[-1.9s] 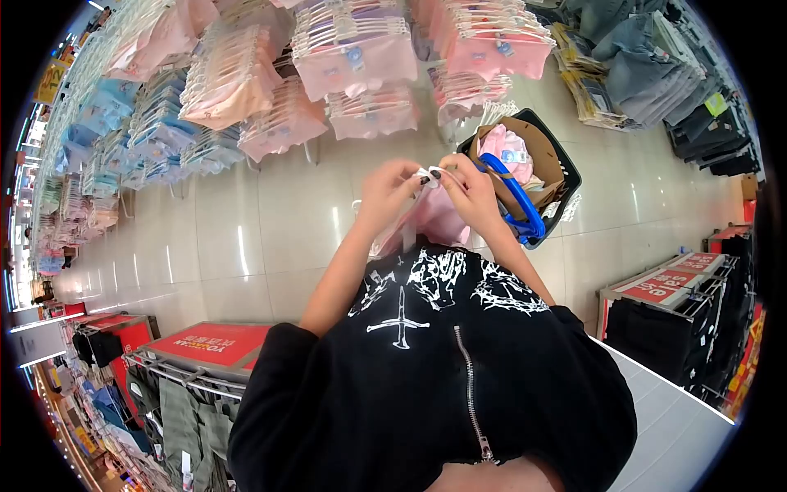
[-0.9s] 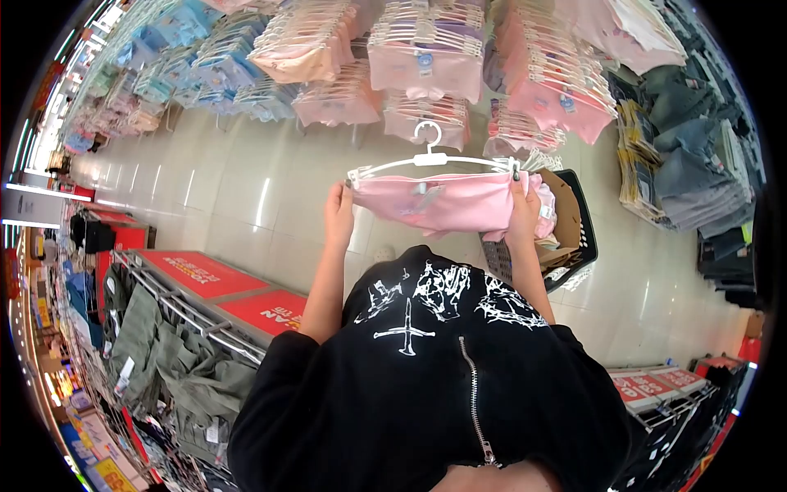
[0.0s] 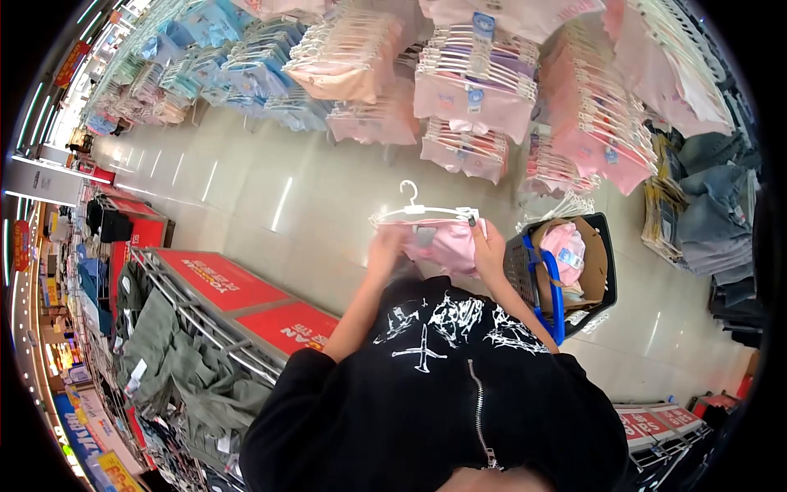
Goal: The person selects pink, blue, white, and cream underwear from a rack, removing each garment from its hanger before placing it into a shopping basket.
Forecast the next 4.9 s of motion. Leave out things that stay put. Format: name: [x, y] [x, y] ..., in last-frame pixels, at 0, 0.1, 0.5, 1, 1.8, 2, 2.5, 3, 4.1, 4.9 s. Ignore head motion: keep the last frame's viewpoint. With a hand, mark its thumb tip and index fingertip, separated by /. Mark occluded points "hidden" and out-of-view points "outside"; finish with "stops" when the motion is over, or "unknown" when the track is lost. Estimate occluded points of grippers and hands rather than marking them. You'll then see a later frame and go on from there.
pink underwear: [438, 244] [432, 231] [395, 199] [375, 138] [365, 141] [365, 141] hidden hidden hidden hidden
white clip hanger: [416, 210] [396, 196] [365, 151] [355, 125] [355, 121] hidden hidden hidden hidden hidden
pink underwear: [563, 251] [563, 251] [563, 251] [563, 251] [563, 251] [563, 251] [563, 251] [582, 247] [583, 255] [581, 248]
left hand: [399, 232]/[403, 236] [406, 212]/[413, 216] [373, 152]/[379, 153] [367, 124]/[371, 124] [358, 167]/[360, 167] [374, 191]/[376, 190] [443, 237]/[443, 238] [544, 225]/[546, 218] [574, 280]/[582, 281] [573, 268]/[580, 260]
right hand: [473, 225]/[470, 227] [453, 214]/[453, 214] [400, 184]/[404, 176] [464, 297]/[462, 299] [451, 267]/[448, 265] [463, 260]/[461, 257] [599, 269]/[592, 271] [585, 253]/[586, 255] [563, 331]/[562, 333] [603, 340]/[602, 344]

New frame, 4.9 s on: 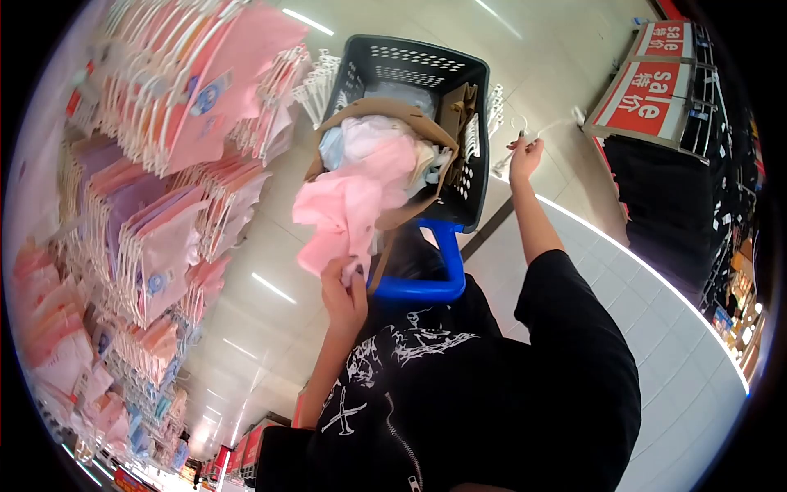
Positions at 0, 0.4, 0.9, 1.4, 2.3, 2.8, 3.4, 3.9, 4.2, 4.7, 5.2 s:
pink underwear: [338, 219] [266, 335] [260, 451] [273, 474] [287, 471] [290, 478] [293, 479] [298, 479] [300, 477] [300, 476] [298, 471]
white clip hanger: [526, 143] [428, 191] [246, 427] [272, 456] [278, 480] [294, 490] outside outside [303, 491] stops
left hand: [355, 271]/[347, 259] [238, 371]/[223, 366] [248, 464]/[244, 466] [266, 487]/[261, 491] [271, 489]/[267, 488] outside outside outside outside [282, 491]/outside [283, 486]/[277, 487]
right hand: [521, 137]/[526, 140] [415, 197]/[425, 191] [246, 429]/[247, 425] [285, 461]/[282, 455] [273, 483]/[266, 477] [275, 490]/[271, 486] outside/[277, 491] outside/[279, 490] [279, 491]/[280, 487] stops

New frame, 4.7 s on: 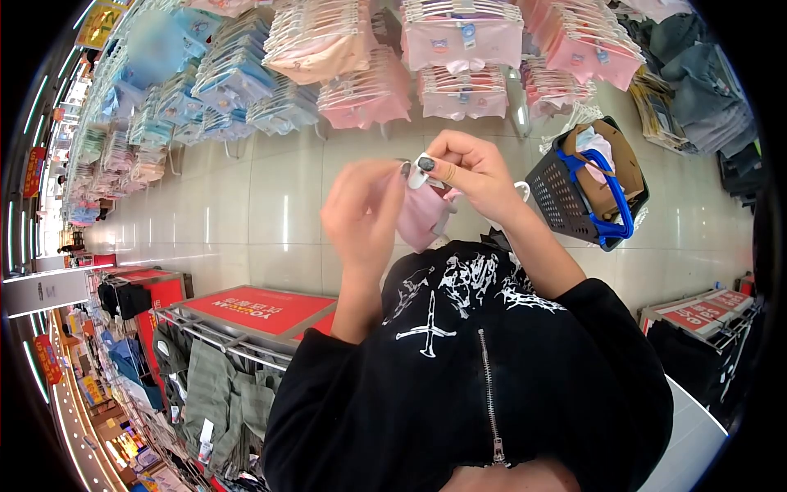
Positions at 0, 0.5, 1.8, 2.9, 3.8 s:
pink underwear: [421, 213] [418, 210] [382, 189] [442, 211] [434, 218]
white clip hanger: [467, 203] [467, 198] [370, 151] [429, 184] [414, 191]
left hand: [398, 176]/[392, 167] [401, 179]/[400, 166] [275, 182]/[282, 180] [416, 182]/[422, 176] [410, 182]/[409, 180]
right hand: [429, 165]/[429, 171] [419, 174]/[414, 164] [485, 165]/[471, 157] [456, 184]/[453, 182] [449, 188]/[459, 192]

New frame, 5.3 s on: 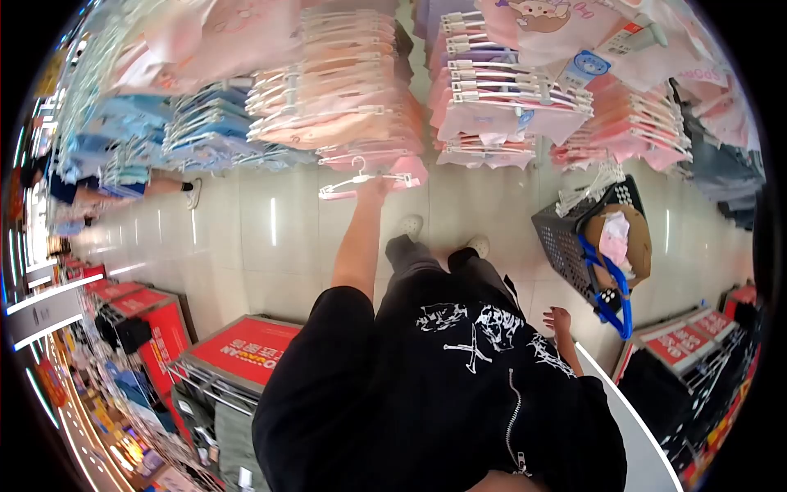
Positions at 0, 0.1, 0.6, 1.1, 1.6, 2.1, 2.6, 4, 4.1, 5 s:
pink underwear: [393, 180] [388, 179] [382, 180] [384, 176] [393, 167] [371, 160] [371, 160] hidden hidden hidden
white clip hanger: [363, 180] [360, 177] [359, 165] [362, 166] [370, 161] hidden hidden hidden hidden hidden
pink underwear: hidden hidden hidden hidden hidden hidden [613, 242] [609, 247] [611, 246] [663, 264]
left hand: [391, 180]/[382, 174] [374, 172]/[379, 167] [381, 173]/[378, 167] [380, 170]/[376, 171] [381, 165]/[383, 164] [387, 202]/[387, 204] [473, 227]/[470, 228] [601, 253]/[604, 244] [602, 253]/[605, 249] [675, 260]/[671, 249]
right hand: [552, 307]/[549, 306] [542, 321]/[539, 319] [458, 324]/[459, 319] [436, 331]/[437, 329] [438, 328]/[439, 325] [451, 329]/[451, 328] [500, 343]/[496, 342] [602, 312]/[600, 309] [610, 302]/[608, 301] [632, 300]/[629, 300]

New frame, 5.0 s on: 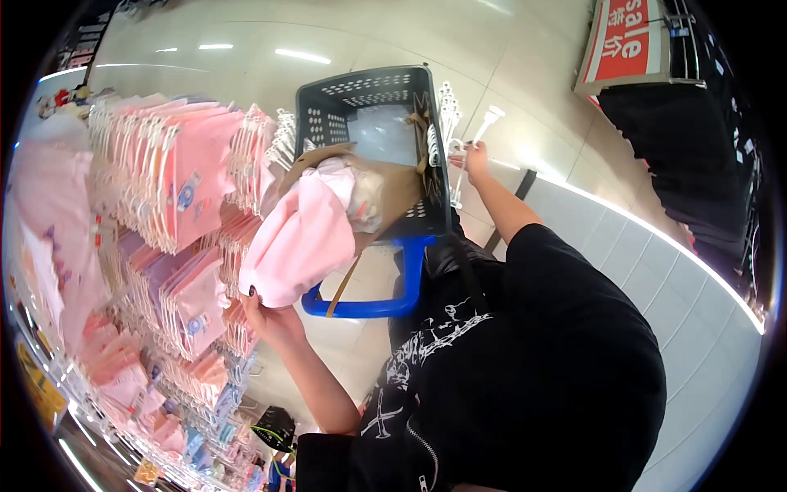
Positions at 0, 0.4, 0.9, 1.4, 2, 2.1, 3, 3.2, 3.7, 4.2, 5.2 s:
pink underwear: [299, 240] [279, 326] [289, 407] [369, 420] [309, 406] [295, 410] [310, 482] [323, 473] outside [303, 486] outside
white clip hanger: [472, 148] [456, 212] [322, 410] [366, 426] [374, 304] [401, 293] [303, 474] [286, 478] [309, 491] outside outside
left hand: [251, 294]/[251, 272] [253, 360]/[237, 333] [298, 415]/[267, 412] [318, 411]/[300, 398] [267, 416]/[264, 418] [274, 419]/[271, 421] [299, 485]/outside outside outside [277, 490]/outside outside
right hand: [468, 144]/[471, 141] [425, 223]/[430, 227] [328, 422]/[327, 412] [381, 432]/[370, 421] [362, 310]/[337, 296] [399, 278]/[361, 266] [310, 469]/[282, 479] [313, 450]/[285, 444] outside/[267, 486] outside/[283, 489] outside

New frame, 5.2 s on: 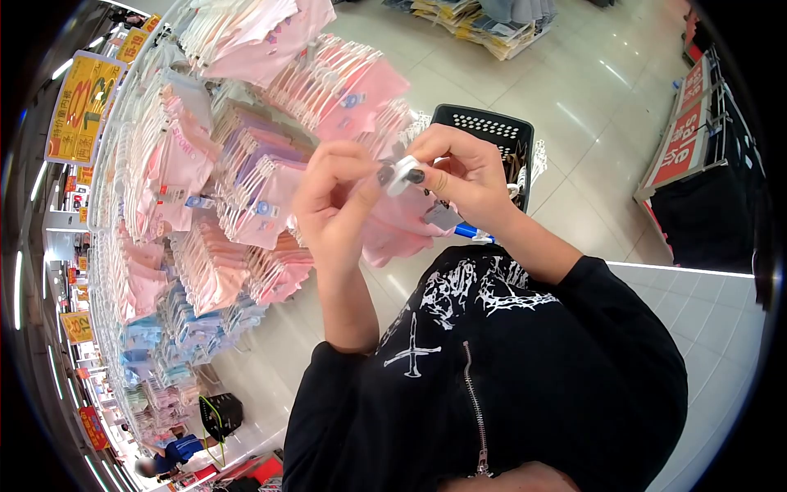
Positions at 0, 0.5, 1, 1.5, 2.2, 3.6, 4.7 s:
pink underwear: [400, 221] [386, 216] [349, 230] [358, 226] [384, 253] [372, 238] [369, 218]
white clip hanger: [424, 184] [439, 189] [386, 183] [336, 176] [353, 223] [340, 217] [344, 157]
left hand: [378, 181]/[373, 172] [339, 180]/[336, 173] [251, 208]/[260, 210] [253, 223]/[262, 230] [348, 224]/[348, 214] [341, 203]/[339, 195] [265, 243]/[274, 240]
right hand: [418, 177]/[414, 163] [440, 130]/[424, 117] [443, 207]/[438, 204] [454, 171]/[440, 156] [380, 213]/[368, 209] [366, 194]/[360, 186] [444, 106]/[435, 107]

